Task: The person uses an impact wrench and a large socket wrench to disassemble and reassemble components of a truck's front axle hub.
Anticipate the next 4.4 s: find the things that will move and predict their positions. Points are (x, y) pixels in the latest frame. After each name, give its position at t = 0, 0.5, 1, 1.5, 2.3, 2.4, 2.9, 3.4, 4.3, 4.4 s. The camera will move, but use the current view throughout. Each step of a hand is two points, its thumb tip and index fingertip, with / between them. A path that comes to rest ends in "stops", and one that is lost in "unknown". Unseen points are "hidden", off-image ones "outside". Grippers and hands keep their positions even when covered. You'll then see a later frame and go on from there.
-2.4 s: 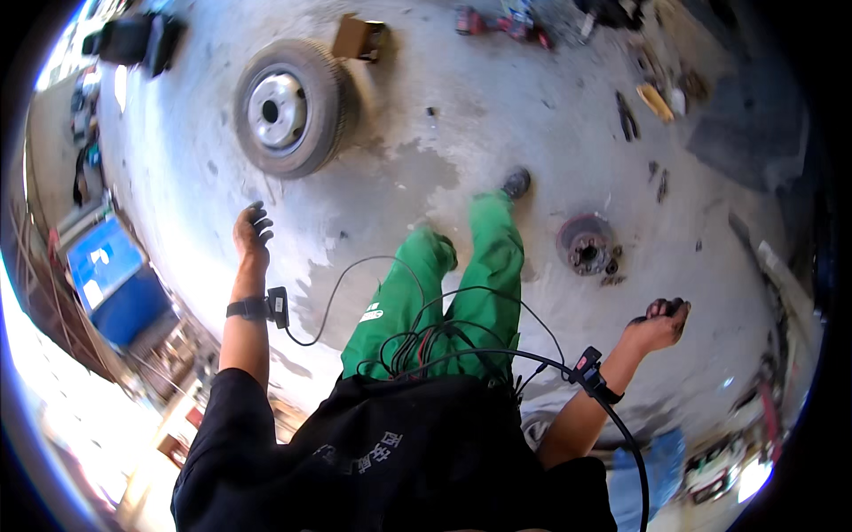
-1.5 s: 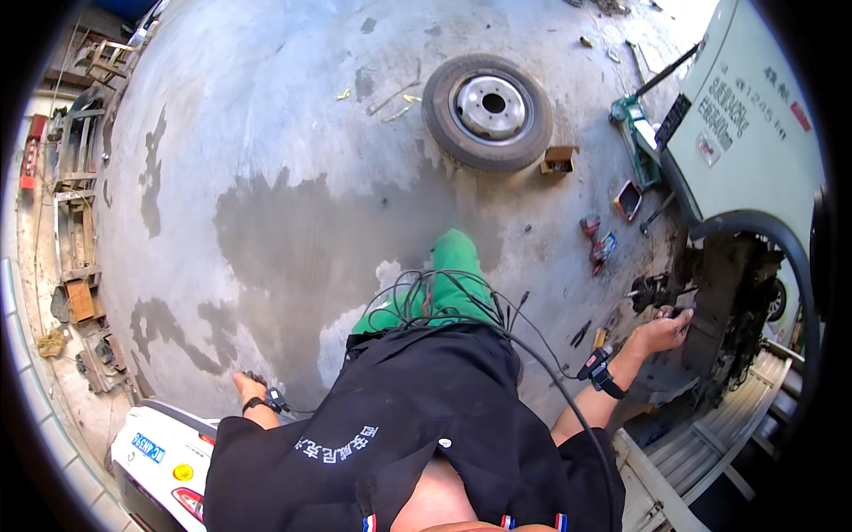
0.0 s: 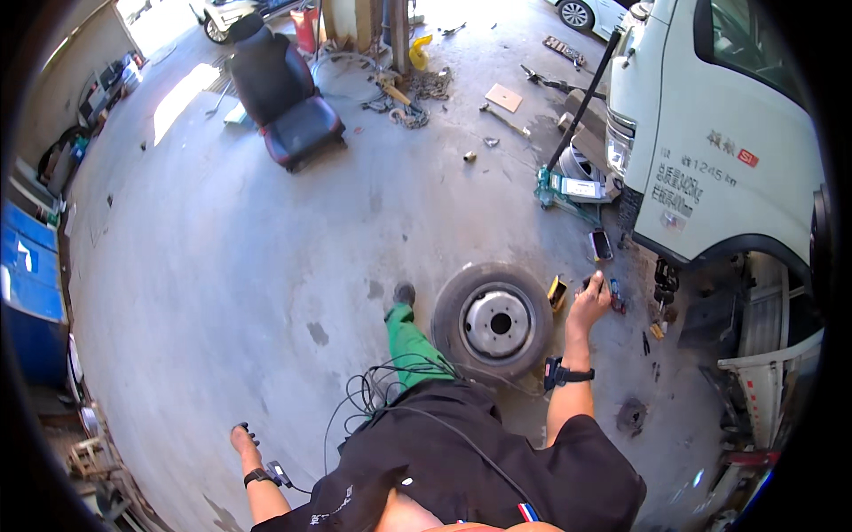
left hand: (241, 428)/(246, 425) (237, 265)/(247, 276) (281, 101)/(284, 111) (353, 20)/(353, 25) outside outside outside outside outside outside
right hand: (599, 270)/(585, 281) (573, 91)/(563, 105) (561, 43)/(554, 54) (555, 25)/(549, 33) outside outside outside outside outside outside

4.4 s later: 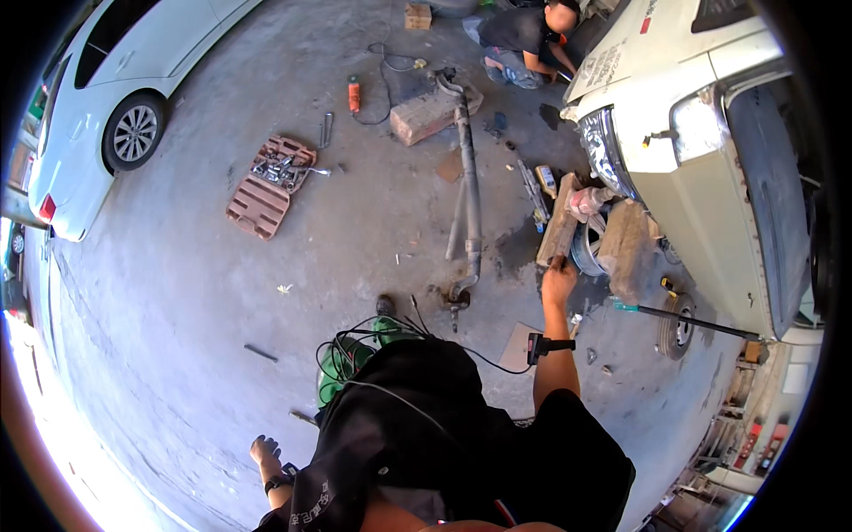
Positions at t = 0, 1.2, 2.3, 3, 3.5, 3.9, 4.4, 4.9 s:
left hand: (260, 438)/(261, 433) (280, 105)/(273, 107) (251, 142)/(251, 146) (163, 175)/(165, 177) (183, 146)/(183, 149) (184, 153)/(185, 157) (198, 88)/(199, 93) (226, 40)/(226, 42)
right hand: (560, 253)/(556, 259) (344, 471)/(335, 460) (257, 467)/(254, 468) (367, 366)/(355, 370) (480, 199)/(473, 200) (481, 69)/(477, 69) (450, 36)/(446, 38) (454, 23)/(451, 20)

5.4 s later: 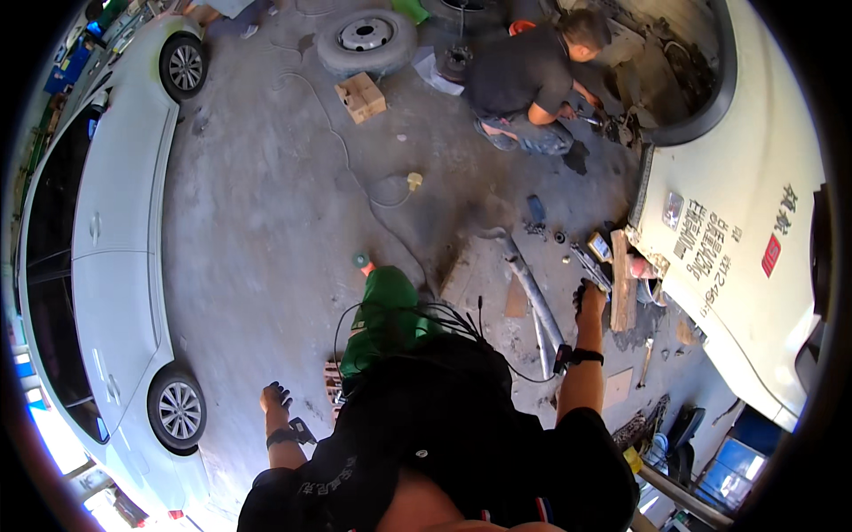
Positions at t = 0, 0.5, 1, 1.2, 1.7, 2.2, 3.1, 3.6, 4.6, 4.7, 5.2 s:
long chrome socket wrench: hidden hidden hidden hidden hidden hidden (543, 98) (543, 98) (509, 63) (509, 52) outside
left hand: (274, 388)/(276, 381) (252, 252)/(258, 252) (261, 102)/(263, 106) (257, 108)/(263, 110) (311, 2)/(308, 11) outside outside outside outside outside outside
right hand: (585, 280)/(581, 283) (593, 242)/(593, 247) (572, 126)/(569, 128) (559, 67)/(556, 70) outside outside outside/(499, 2) (508, 58)/(510, 61) (498, 37)/(496, 37) (500, 28)/(498, 27) outside

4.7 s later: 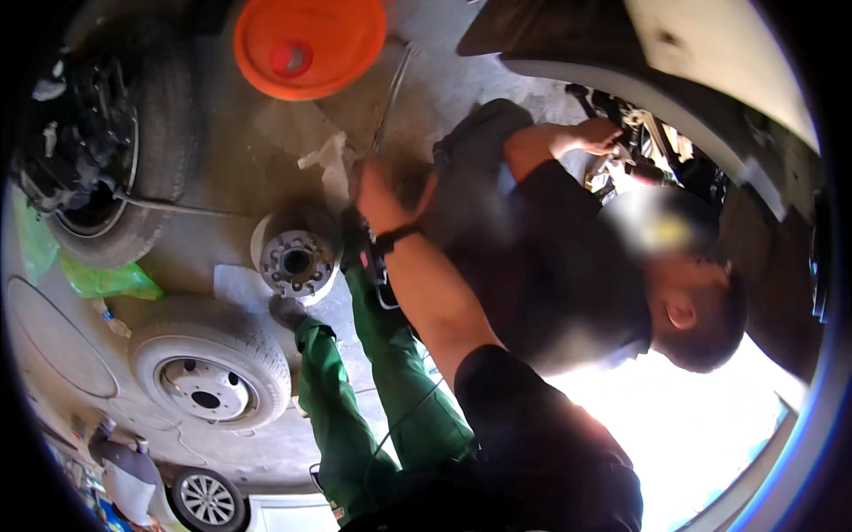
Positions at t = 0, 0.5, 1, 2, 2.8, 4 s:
long chrome socket wrench: (387, 113) (437, 388) (526, 516) (541, 503) (530, 472) (513, 482)
left hand: (291, 509)/(295, 507) outside outside outside outside outside
right hand: (367, 158)/(361, 160) (463, 492)/(465, 496) (567, 527)/(562, 521) (519, 517)/(517, 520) (530, 488)/(526, 489) (506, 500)/(509, 499)

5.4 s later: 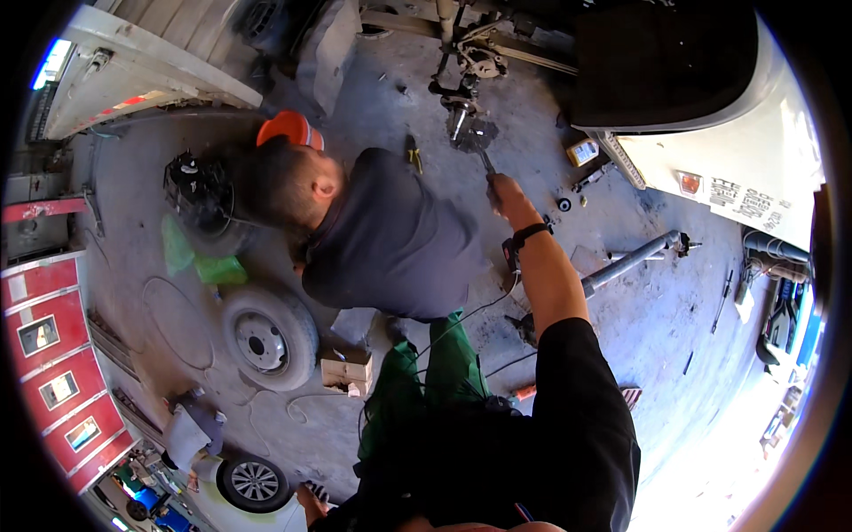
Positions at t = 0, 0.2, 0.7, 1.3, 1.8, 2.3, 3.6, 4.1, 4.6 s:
long chrome socket wrench: (486, 162) (490, 146) (510, 267) (492, 491) (432, 518) (512, 500) (705, 400) (757, 332) (785, 244)
left hand: (305, 480)/(308, 480) (307, 481)/(312, 482) (285, 454)/(289, 453) (267, 374)/(270, 369) (363, 384)/(362, 385) (500, 411)/(498, 412) (739, 283)/(736, 281) (753, 271)/(750, 270) (762, 210)/(760, 211)
right hand: (488, 174)/(492, 185) (490, 156)/(495, 166) (514, 297)/(517, 315) (471, 503)/(466, 510) (419, 522)/(416, 528) (503, 510)/(502, 514) (701, 410)/(702, 412) (755, 342)/(755, 346) (787, 260)/(787, 266)

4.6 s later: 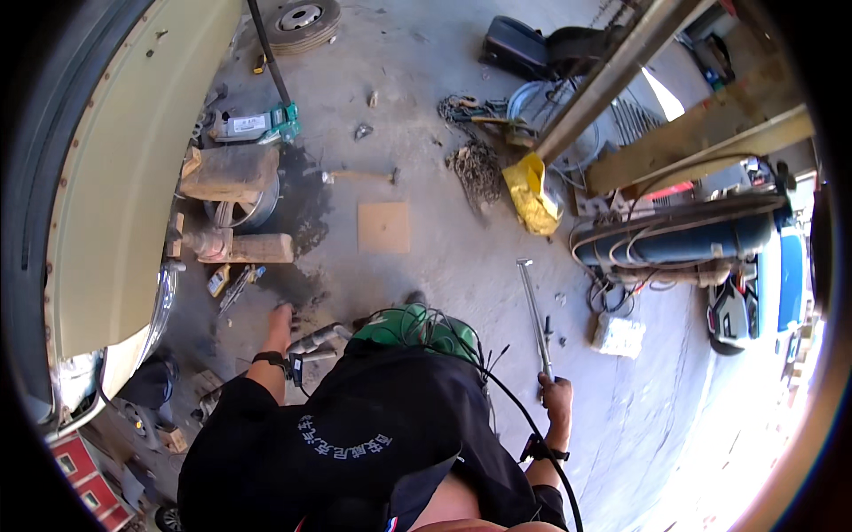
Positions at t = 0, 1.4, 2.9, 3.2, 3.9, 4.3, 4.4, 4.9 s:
long chrome socket wrench: (537, 323) outside outside outside outside outside outside outside
left hand: (288, 306)/(291, 308) outside outside outside outside outside outside outside
right hand: (540, 374)/(542, 389) outside outside outside outside outside outside outside

